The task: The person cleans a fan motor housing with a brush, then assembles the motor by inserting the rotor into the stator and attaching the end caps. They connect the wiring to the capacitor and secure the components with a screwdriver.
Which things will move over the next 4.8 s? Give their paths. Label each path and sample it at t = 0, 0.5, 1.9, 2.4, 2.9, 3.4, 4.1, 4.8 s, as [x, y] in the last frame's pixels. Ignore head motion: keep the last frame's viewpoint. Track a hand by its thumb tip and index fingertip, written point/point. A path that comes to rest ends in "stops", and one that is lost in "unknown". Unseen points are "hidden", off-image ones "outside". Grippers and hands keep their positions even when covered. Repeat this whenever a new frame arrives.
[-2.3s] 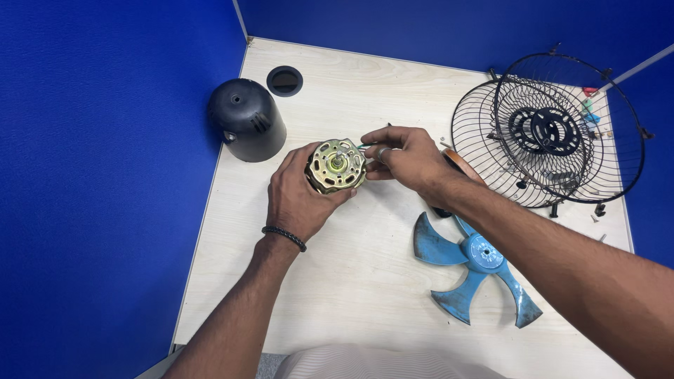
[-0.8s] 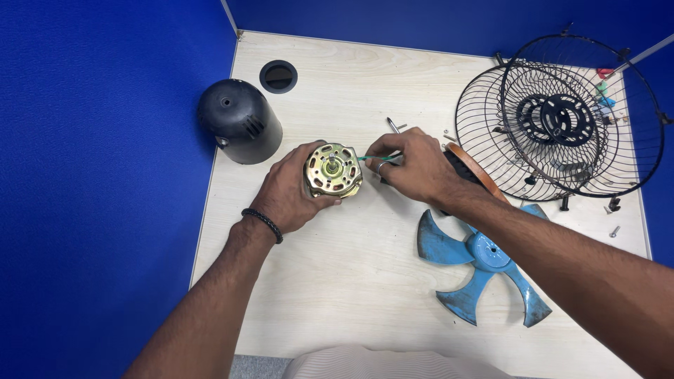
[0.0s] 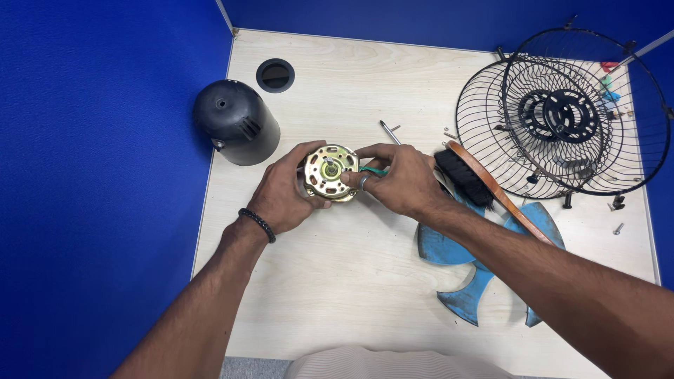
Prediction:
brass fan motor with wired capacitor: [332, 173] [335, 176] [338, 175] [339, 173] [340, 179] [340, 193] stops
long silver screw: [395, 128] [395, 128] [395, 128] [395, 128] [395, 128] [395, 128] [391, 143] [401, 159]
left hand: [332, 207]/[326, 146] [355, 214]/[325, 150] [344, 211]/[334, 147] [343, 211]/[333, 147] [356, 220]/[338, 157] [361, 234]/[332, 170] [353, 199]/[349, 156] [363, 193]/[321, 178]
right hand: [344, 182]/[364, 161] [377, 181]/[364, 165] [370, 179]/[359, 162] [362, 169]/[362, 167] [360, 181]/[365, 176] [379, 176]/[377, 172] [391, 148]/[387, 141] [404, 171]/[398, 158]

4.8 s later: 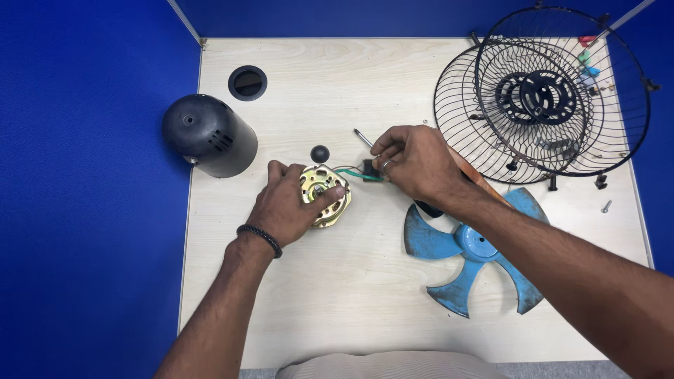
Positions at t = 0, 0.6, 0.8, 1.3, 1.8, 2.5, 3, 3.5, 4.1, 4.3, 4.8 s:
brass fan motor with wired capacitor: [323, 196] [326, 198] [327, 201] [344, 215] [350, 216] [350, 213] [356, 213] stops
long silver screw: [376, 156] [318, 171] [318, 172] [332, 191] hidden hidden hidden hidden hidden hidden hidden
left hand: [345, 193]/[304, 181] [300, 178]/[311, 182] [306, 176]/[309, 181] [321, 185]/[320, 193] [341, 189]/[337, 182] [348, 197]/[349, 187] [360, 201]/[360, 190] [363, 201]/[362, 190] [362, 200]/[361, 188] [359, 198]/[360, 185] [356, 206]/[359, 186]
right hand: [385, 166]/[378, 154] [328, 168]/[325, 158] [327, 171]/[328, 163] [350, 192]/[343, 189] [352, 206]/[364, 198] [374, 218]/[370, 214] [381, 223]/[378, 220] [378, 218]/[380, 217] [378, 206]/[375, 190] [377, 208]/[372, 191] [363, 210]/[364, 190]

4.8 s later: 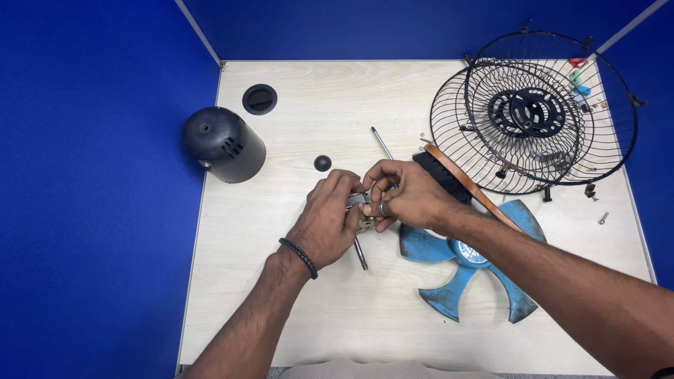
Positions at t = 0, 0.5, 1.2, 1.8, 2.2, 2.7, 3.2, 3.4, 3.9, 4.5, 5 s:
brass fan motor with wired capacitor: [356, 212] [357, 216] [352, 218] [348, 219] [349, 213] [341, 205] stops
long silver screw: hidden hidden hidden hidden hidden hidden hidden hidden hidden [401, 140] [355, 190]
small metal nut: [422, 135] [422, 135] [422, 135] [422, 135] [422, 135] [422, 135] [422, 135] [422, 135] [418, 143] [396, 138] hidden
left hand: [356, 206]/[359, 189] [363, 230]/[360, 205] [367, 233]/[366, 199] [360, 231]/[352, 214] [359, 225]/[353, 205] [355, 214]/[346, 198] [356, 217]/[347, 200] [357, 213]/[349, 198] [355, 215]/[349, 197] [353, 215]/[346, 196] [356, 214]/[350, 188]
right hand: [362, 210]/[364, 192] [374, 218]/[371, 204] [374, 226]/[374, 219] [419, 146]/[413, 139] [423, 132]/[428, 126] [430, 132]/[435, 131] [440, 138]/[438, 128] [429, 138]/[438, 132] [419, 146]/[438, 137] [401, 143]/[402, 138] [367, 193]/[361, 188]

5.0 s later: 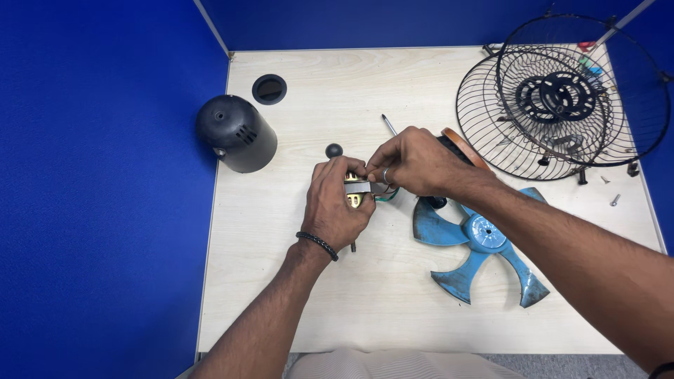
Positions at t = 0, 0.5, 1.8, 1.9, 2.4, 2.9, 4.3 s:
right hand: [380, 179]/[373, 176] [381, 179]/[380, 177] [381, 175]/[376, 175] [385, 177]/[377, 176] [370, 177]/[376, 182] [371, 169]/[376, 180] [367, 186]/[372, 187]

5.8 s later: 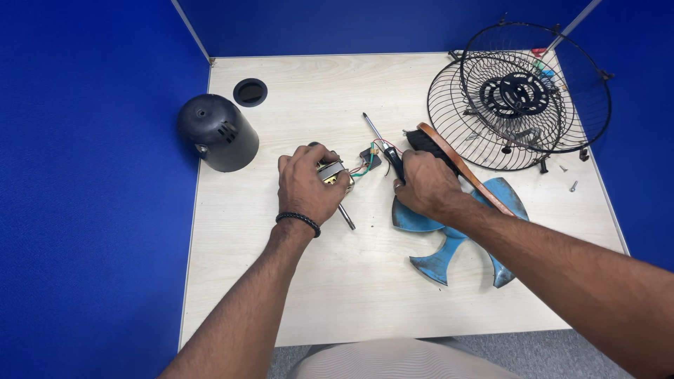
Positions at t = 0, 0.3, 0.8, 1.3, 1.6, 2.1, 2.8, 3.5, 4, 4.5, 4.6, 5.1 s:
black-handled screwdriver: [391, 154] [408, 162] [398, 206] [386, 206] [390, 200] [387, 202] [390, 200] [391, 201] [387, 203] stops
left hand: [344, 179]/[333, 165] [338, 171]/[332, 164] [334, 161]/[328, 157] stops
right hand: [394, 186]/[410, 175] [413, 171]/[422, 189] [404, 227]/[408, 225] [390, 225]/[393, 230] [393, 217]/[398, 216] [396, 229]/[403, 226] [398, 219]/[394, 226] [399, 216]/[395, 228] [397, 229]/[402, 223] [399, 215]/[394, 227] [391, 228]/[392, 225] [386, 222]/[390, 222]

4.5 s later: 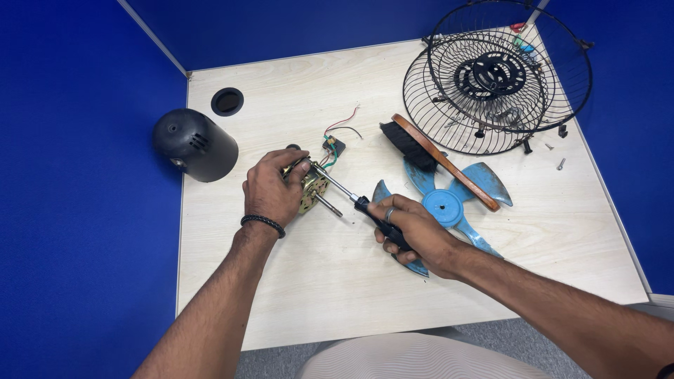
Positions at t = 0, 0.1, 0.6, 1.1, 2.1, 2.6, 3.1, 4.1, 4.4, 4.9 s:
brass fan motor with wired capacitor: [307, 186] [308, 185] [309, 187] [309, 185] [306, 186] [303, 184] [286, 195] [275, 212] stops
black-handled screwdriver: [361, 203] [361, 202] [361, 204] [364, 200] [362, 200] [363, 196] [379, 194] [382, 157] [369, 164] [364, 170]
left hand: [303, 168]/[307, 160] [304, 167]/[306, 160] [306, 167]/[309, 159] [305, 166]/[309, 159] [303, 166]/[304, 157] [302, 163]/[303, 155] [276, 184]/[274, 170] [271, 225]/[246, 217] [276, 229]/[249, 218] [271, 229]/[254, 195]
right hand: [380, 211]/[376, 223] [371, 224]/[373, 221] [366, 218]/[372, 218] [373, 213]/[374, 221] [370, 213]/[375, 207] [373, 206]/[370, 218] [386, 212]/[387, 212] [391, 179]/[402, 160] [379, 188]/[392, 172] [386, 150]/[378, 133]

